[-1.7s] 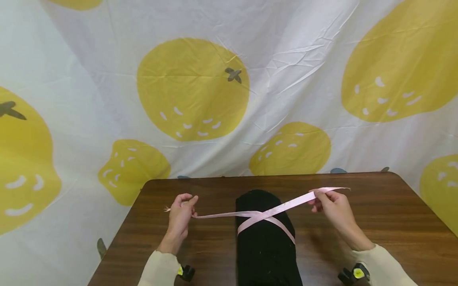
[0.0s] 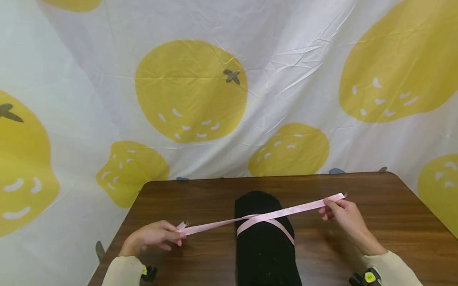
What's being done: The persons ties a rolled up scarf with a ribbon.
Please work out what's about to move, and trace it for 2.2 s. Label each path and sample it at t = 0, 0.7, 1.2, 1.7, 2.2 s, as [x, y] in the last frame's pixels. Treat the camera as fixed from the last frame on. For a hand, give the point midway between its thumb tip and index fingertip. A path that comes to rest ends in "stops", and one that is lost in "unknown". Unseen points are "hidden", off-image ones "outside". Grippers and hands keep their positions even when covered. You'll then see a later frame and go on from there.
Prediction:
left hand: [189, 232] [183, 210] [181, 215] [183, 224] [183, 226]
right hand: [320, 198] [324, 200] [323, 203] [325, 210] [323, 216]

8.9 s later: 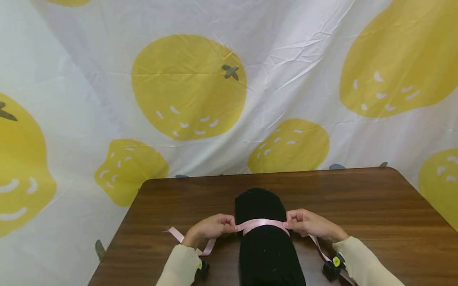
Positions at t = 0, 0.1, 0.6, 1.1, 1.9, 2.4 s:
left hand: [238, 226] [238, 226] [240, 224] [240, 221] [239, 214] [238, 209]
right hand: [288, 222] [288, 222] [287, 223] [286, 220] [283, 211] [283, 204]

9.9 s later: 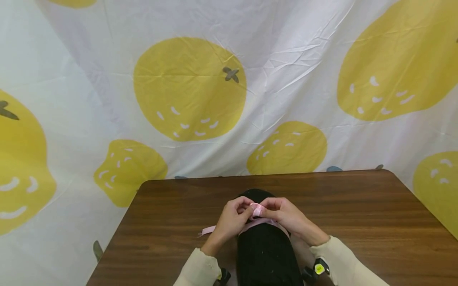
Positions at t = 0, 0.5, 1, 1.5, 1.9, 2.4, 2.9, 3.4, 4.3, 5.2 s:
left hand: [257, 203] [258, 204] [257, 204] [257, 204] [258, 204] [258, 204] [258, 204] [257, 203] [253, 203] [240, 198]
right hand: [257, 207] [257, 207] [256, 207] [260, 199] [261, 196] [261, 210] [262, 214] [258, 222] [275, 199] [281, 193]

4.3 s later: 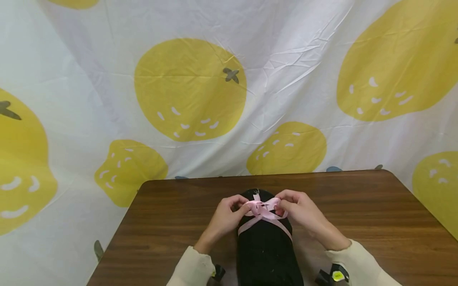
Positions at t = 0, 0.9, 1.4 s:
left hand: [253, 202] [240, 198] [236, 205]
right hand: [275, 199] [281, 193] [285, 197]

